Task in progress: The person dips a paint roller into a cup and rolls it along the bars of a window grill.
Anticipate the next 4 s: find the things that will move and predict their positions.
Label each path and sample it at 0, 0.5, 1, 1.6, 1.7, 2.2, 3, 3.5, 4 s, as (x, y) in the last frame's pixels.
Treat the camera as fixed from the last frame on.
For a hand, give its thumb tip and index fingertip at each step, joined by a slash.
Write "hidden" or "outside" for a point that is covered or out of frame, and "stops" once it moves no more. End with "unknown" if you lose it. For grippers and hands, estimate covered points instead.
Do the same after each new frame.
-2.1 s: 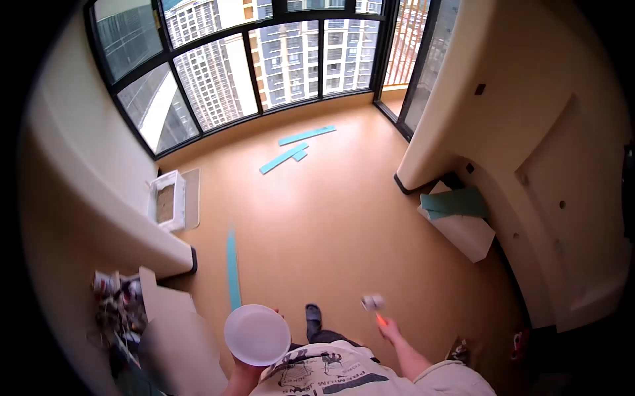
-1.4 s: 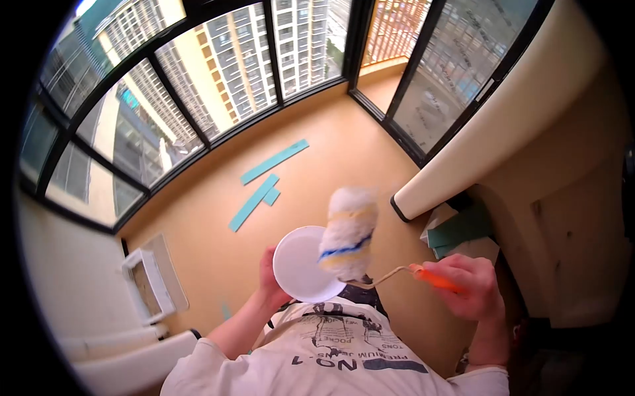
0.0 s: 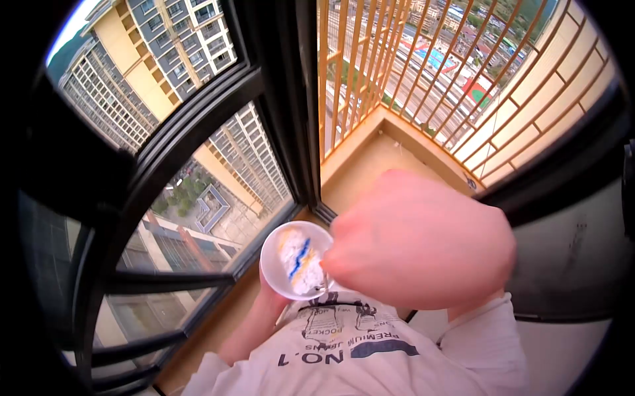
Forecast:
white plastic paint cup: (297, 260) (340, 156) (415, 67) (419, 55) (418, 50) (412, 48) stops
paint roller with orange handle: (301, 260) (352, 66) (425, 26) (422, 14) (420, 12) (412, 14) stops
left hand: (279, 235)/(302, 222) (317, 136)/(339, 136) (393, 49)/(407, 60) (398, 45)/(407, 50) (397, 41)/(407, 46) (390, 42)/(400, 42) stops
right hand: (367, 269)/(367, 264) (403, 66)/(398, 65) (455, 29)/(450, 27) (440, 13)/(436, 12) (438, 10)/(435, 10) (433, 10)/(430, 10) (434, 13)/(431, 12) stops

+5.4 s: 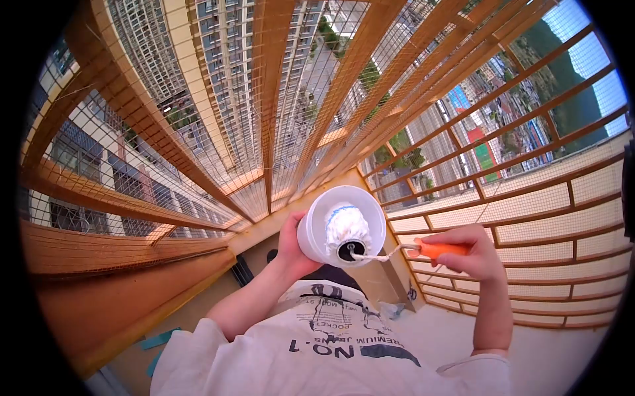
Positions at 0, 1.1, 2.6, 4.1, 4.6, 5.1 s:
white plastic paint cup: (340, 225) (388, 228) (367, 238) (365, 235) (363, 238) (364, 220)
paint roller with orange handle: (348, 234) (404, 214) (417, 201) (389, 221) (396, 230) (433, 175)
left hand: (307, 211)/(339, 204) (361, 208)/(384, 202) (335, 220)/(364, 209) (333, 218)/(362, 205) (339, 215)/(366, 207) (345, 206)/(360, 198)
right hand: (437, 260)/(426, 237) (468, 240)/(453, 237) (485, 240)/(470, 235) (458, 253)/(442, 246) (461, 255)/(444, 249) (483, 229)/(471, 216)

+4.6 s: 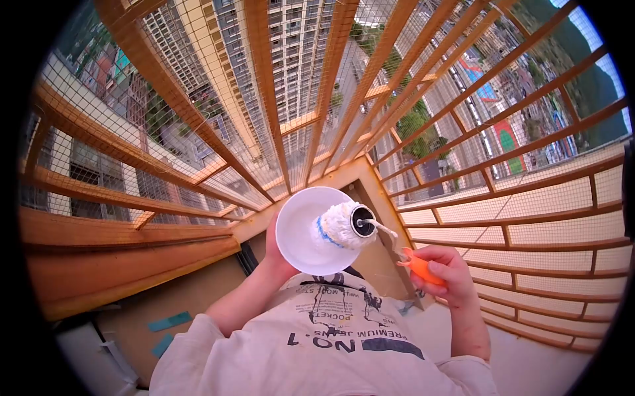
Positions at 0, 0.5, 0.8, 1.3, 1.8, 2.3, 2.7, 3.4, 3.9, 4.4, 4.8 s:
white plastic paint cup: (316, 232) (318, 211) (336, 210) (336, 214) (371, 228) (361, 244) (334, 247) (360, 231) (372, 227) (360, 247) (340, 265)
paint roller with orange handle: (345, 226) (384, 157) (506, 13) hidden (488, 1) outside outside (399, 95) (397, 57) outside (465, 4)
left hand: (289, 206)/(322, 197) (292, 196)/(317, 186) (316, 187)/(350, 186) (305, 199)/(347, 184) (359, 225)/(372, 200) (343, 224)/(372, 211) (327, 220)/(351, 211) (349, 205)/(364, 194) (360, 198)/(372, 189) (350, 213)/(366, 199) (333, 233)/(353, 218)
right hand: (431, 265)/(411, 254) (463, 234)/(448, 213) (522, 105)/(526, 86) outside (473, 61)/(492, 43) (504, 30)/(528, 14) (454, 59)/(478, 39) (405, 139)/(411, 121) (412, 112)/(419, 88) (466, 34)/(491, 13) (455, 72)/(472, 50)

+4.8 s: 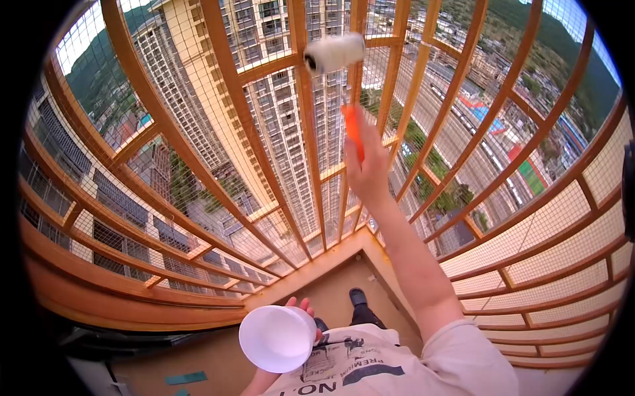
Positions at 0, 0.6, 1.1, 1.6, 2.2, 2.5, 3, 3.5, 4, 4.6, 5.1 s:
white plastic paint cup: (277, 339) (290, 339) (295, 335) (276, 344) (273, 346) (289, 317) (312, 300) (309, 303) (270, 333) (246, 335) (266, 320)
paint roller with orange handle: (334, 53) (344, 174) (292, 100) (317, 184) (330, 220) (334, 231) (333, 247) (336, 236) (338, 194) (377, 62) (374, 140)
left hand: (270, 313)/(289, 300) (282, 311)/(301, 298) (284, 308)/(303, 293) (266, 317)/(284, 303) (252, 325)/(280, 313) (269, 305)/(290, 298) (294, 293)/(308, 292) (293, 294)/(310, 292) (259, 311)/(281, 300) (237, 314)/(258, 302) (254, 298)/(276, 281)
right hand: (351, 139)/(359, 106) (359, 223)/(358, 204) (315, 185)/(317, 154) (331, 235)/(331, 215) (339, 252)/(338, 238) (339, 257)/(339, 245) (337, 264)/(337, 256) (342, 260)/(341, 249) (347, 234)/(348, 218) (395, 140)/(401, 113) (386, 191)/(389, 171)

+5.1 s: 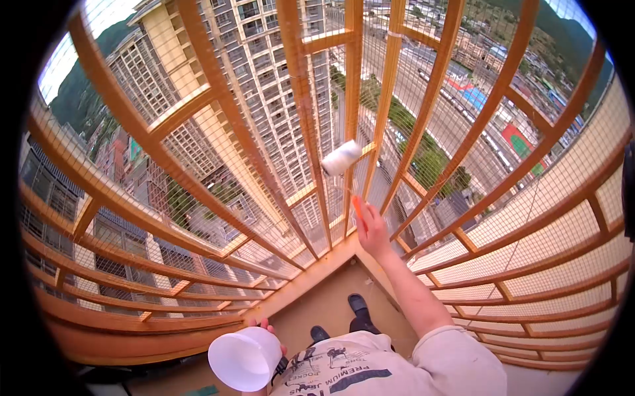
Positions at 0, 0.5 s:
white plastic paint cup: (244, 358) (266, 351)
paint roller with orange handle: (341, 158) (324, 129)
left hand: (230, 338)/(249, 321) (252, 331)/(272, 314)
right hand: (360, 217)/(361, 195) (351, 200)/(350, 175)

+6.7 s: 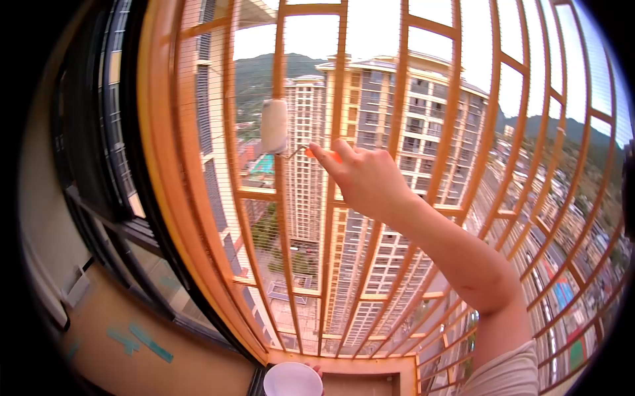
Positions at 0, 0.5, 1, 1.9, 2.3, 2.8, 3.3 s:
white plastic paint cup: hidden hidden (374, 373) (313, 378) (309, 375) (356, 370) (359, 371)
paint roller with orange handle: (275, 127) (491, 170) (546, 196) (340, 191) (341, 200) (507, 221) (518, 235)
right hand: (351, 175)/(318, 145) (531, 219)/(521, 198) (566, 234)/(560, 217) (391, 238)/(381, 219) (387, 251)/(377, 227) (528, 267)/(524, 249) (533, 276)/(530, 258)

